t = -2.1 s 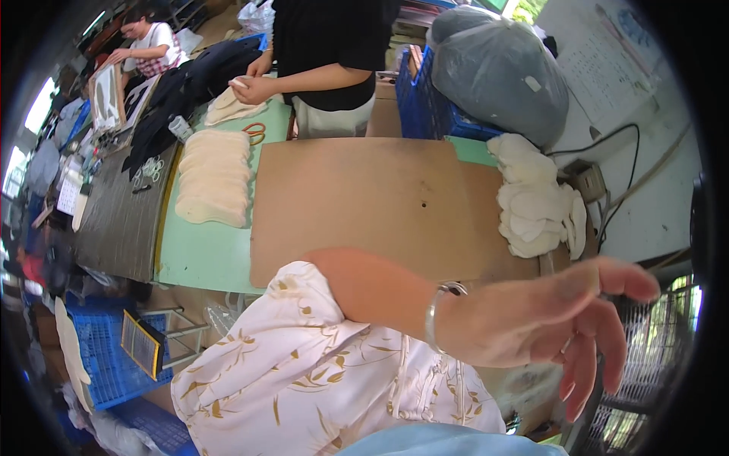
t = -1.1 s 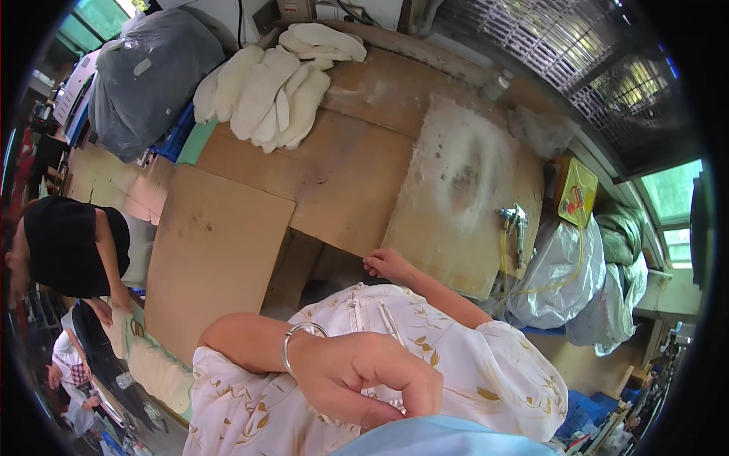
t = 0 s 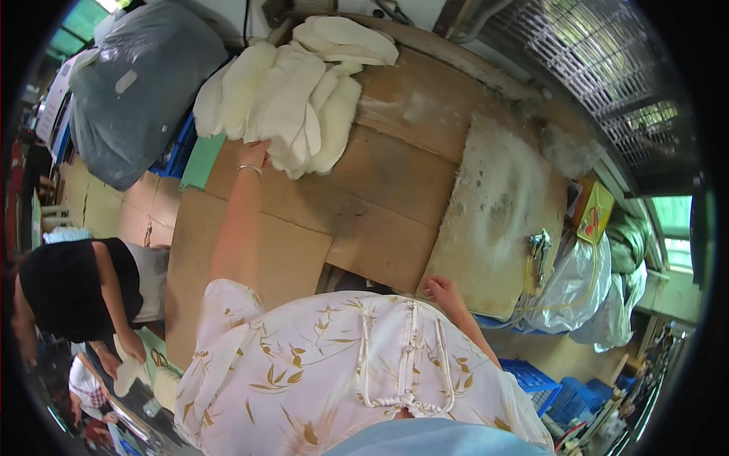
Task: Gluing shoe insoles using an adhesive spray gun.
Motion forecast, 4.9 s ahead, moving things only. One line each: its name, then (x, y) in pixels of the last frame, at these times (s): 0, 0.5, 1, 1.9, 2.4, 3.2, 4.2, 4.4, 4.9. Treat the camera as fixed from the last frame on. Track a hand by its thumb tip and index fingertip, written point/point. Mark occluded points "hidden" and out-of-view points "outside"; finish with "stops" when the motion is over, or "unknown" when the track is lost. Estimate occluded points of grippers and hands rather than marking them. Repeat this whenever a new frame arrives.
white fabric insole: (282, 97) (411, 46) (519, 193) (499, 210) stops
metal adhesive spray gun: (539, 249) (539, 249) (539, 249) (557, 259) (577, 245) (560, 196) (562, 203) (562, 209) (556, 214)
left hand: (271, 140)/(266, 143) (419, 6)/(414, 8) (502, 217)/(497, 213) (482, 251)/(477, 252) (485, 251)/(480, 254) (485, 256)/(482, 261) stops
right hand: (430, 282)/(425, 284) (440, 292)/(433, 293) (525, 297)/(523, 295) (549, 280)/(545, 278) (571, 246)/(563, 249) (555, 196)/(550, 206) (556, 205)/(551, 218) (559, 211)/(551, 221) (550, 220)/(543, 233)

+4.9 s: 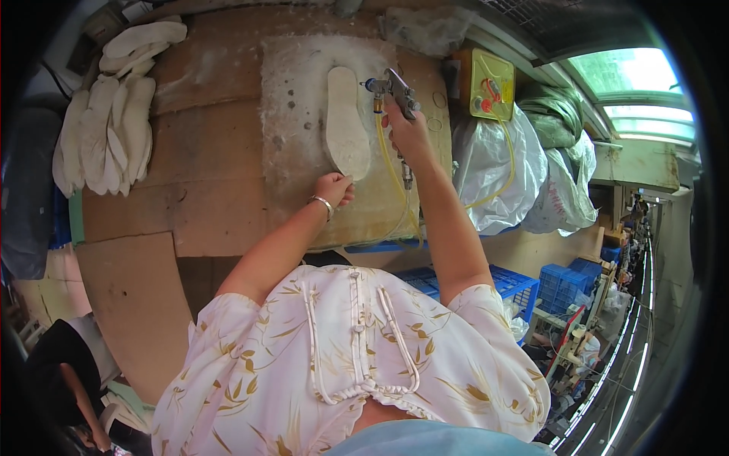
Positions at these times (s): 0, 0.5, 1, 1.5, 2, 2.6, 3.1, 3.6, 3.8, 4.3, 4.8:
metal adhesive spray gun: (395, 91) (394, 102) (392, 112) (394, 147) (399, 185) (401, 160) (400, 107) (387, 79) (389, 102) (395, 168) (399, 124)
right hand: (387, 101)/(388, 122) (388, 111)/(390, 131) (386, 124)/(388, 140) (389, 159)/(390, 173) (393, 197)/(395, 207) (394, 172)/(396, 182) (392, 119)/(392, 132) (383, 91)/(386, 109) (383, 114)/(387, 132) (391, 181)/(394, 190) (391, 141)/(394, 154)

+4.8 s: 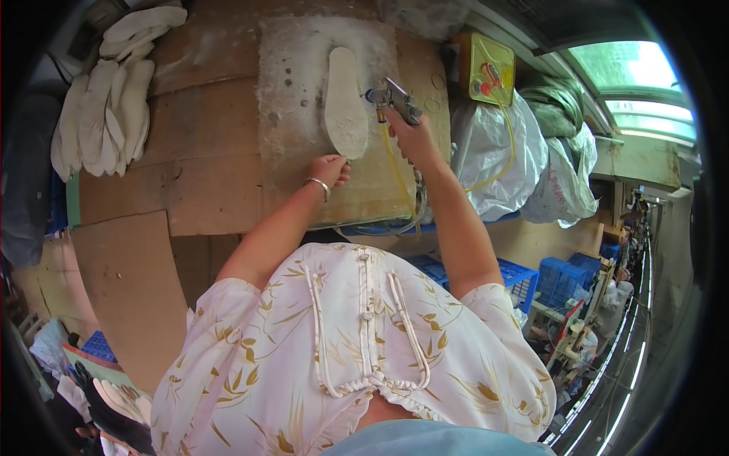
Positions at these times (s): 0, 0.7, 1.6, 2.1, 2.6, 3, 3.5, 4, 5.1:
white fabric insole: (344, 103) (343, 107) (342, 108) (341, 108) (339, 110) (340, 112) (339, 113) (341, 111) (91, 352)
metal adhesive spray gun: (395, 99) (402, 71) (401, 153) (395, 147) (388, 124) (399, 71) (386, 139) (438, 144) (346, 171)
left hand: (344, 158)/(345, 161) (338, 163)/(340, 166) (335, 163)/(336, 166) (335, 163)/(337, 166) (331, 165)/(332, 168) (330, 168)/(331, 171) (329, 166)/(332, 169) (331, 154)/(331, 156) (93, 372)/(90, 366)
right hand: (387, 115)/(391, 130) (393, 82)/(396, 100) (398, 168)/(401, 175) (392, 160)/(395, 166) (386, 136)/(392, 146) (392, 83)/(393, 95) (384, 153)/(387, 162) (436, 158)/(423, 157) (360, 177)/(349, 178)

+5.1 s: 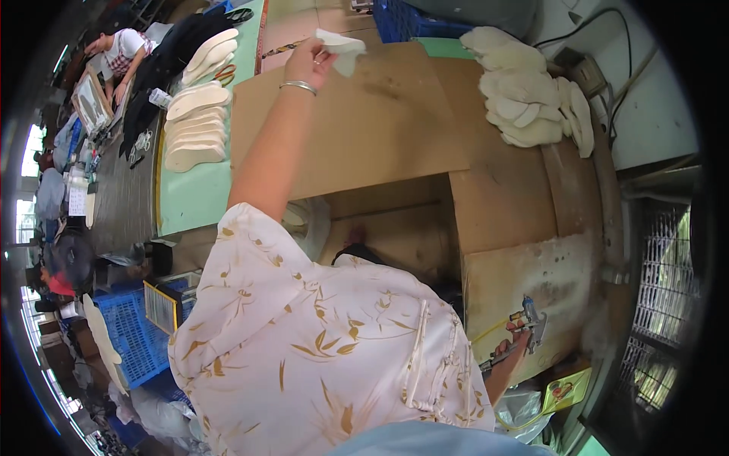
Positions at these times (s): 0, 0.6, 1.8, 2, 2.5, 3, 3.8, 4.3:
white fabric insole: (342, 49) (245, 99) (248, 121) (247, 121) (244, 117) (244, 117) hidden hidden
white fabric insole: (519, 87) (519, 87) (519, 87) (519, 87) (519, 87) (519, 87) (606, 161) (561, 285)
metal adhesive spray gun: (530, 323) (504, 300) (496, 304) (496, 307) (511, 339) (507, 366) (502, 380) (488, 415)
left hand: (324, 44)/(327, 41) (235, 103)/(235, 101) (250, 155)/(250, 156) (244, 156)/(250, 156) (344, 140)/(342, 139) (485, 86)/(480, 87) (620, 150)/(620, 152) (541, 287)/(541, 281)
right hand: (530, 333)/(522, 325) (509, 302)/(502, 298) (496, 308)/(489, 308) (496, 313)/(488, 312) (509, 348)/(502, 339) (505, 372)/(500, 363) (498, 383)/(493, 375) (484, 419)/(483, 409)

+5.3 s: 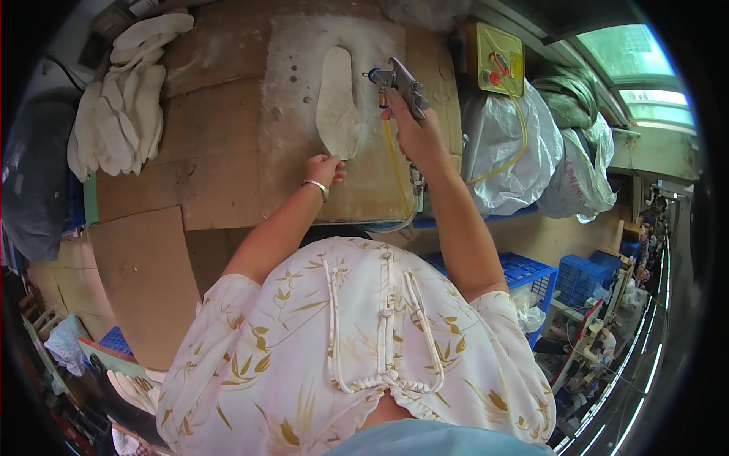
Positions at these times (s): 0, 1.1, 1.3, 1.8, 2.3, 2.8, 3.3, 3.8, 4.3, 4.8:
metal adhesive spray gun: (401, 84) (430, 79) (409, 84) (395, 79) (395, 78) (392, 92) (391, 101) (383, 148) (394, 118) (399, 161)
right hand: (394, 101)/(390, 114) (427, 84)/(417, 96) (406, 92)/(399, 103) (384, 94)/(385, 105) (386, 92)/(389, 102) (382, 106)/(388, 115) (381, 119)/(388, 128) (378, 163)/(383, 167) (389, 135)/(394, 144) (395, 177)/(403, 180)

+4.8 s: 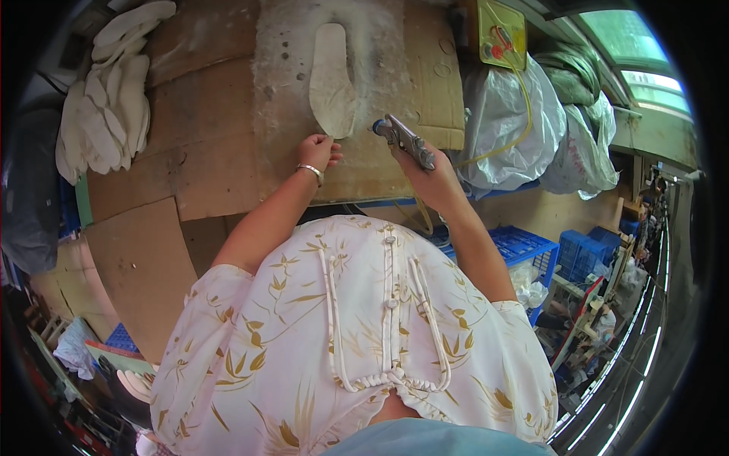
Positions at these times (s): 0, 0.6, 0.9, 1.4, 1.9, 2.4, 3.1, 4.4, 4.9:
white fabric insole: (330, 82) (331, 82) (329, 83) (331, 81) (332, 81) (329, 82) (88, 301) (167, 376) (165, 372)
metal adhesive spray gun: (403, 138) (397, 154) (383, 125) (402, 60) (407, 98) (426, 102) (348, 161) (246, 239) (298, 184)
left hand: (331, 138)/(332, 141) (332, 137)/(333, 141) (332, 137)/(333, 140) (332, 138)/(333, 142) (332, 137)/(331, 139) (331, 126)/(330, 126) (97, 312)/(95, 309) (190, 359)/(189, 355) (185, 329)/(185, 325)
right hand: (400, 155)/(407, 158) (396, 171)/(405, 170) (380, 146)/(389, 148) (393, 81)/(399, 90) (401, 121)/(406, 126) (424, 128)/(421, 128) (360, 175)/(354, 170) (250, 245)/(258, 243) (305, 199)/(309, 197)

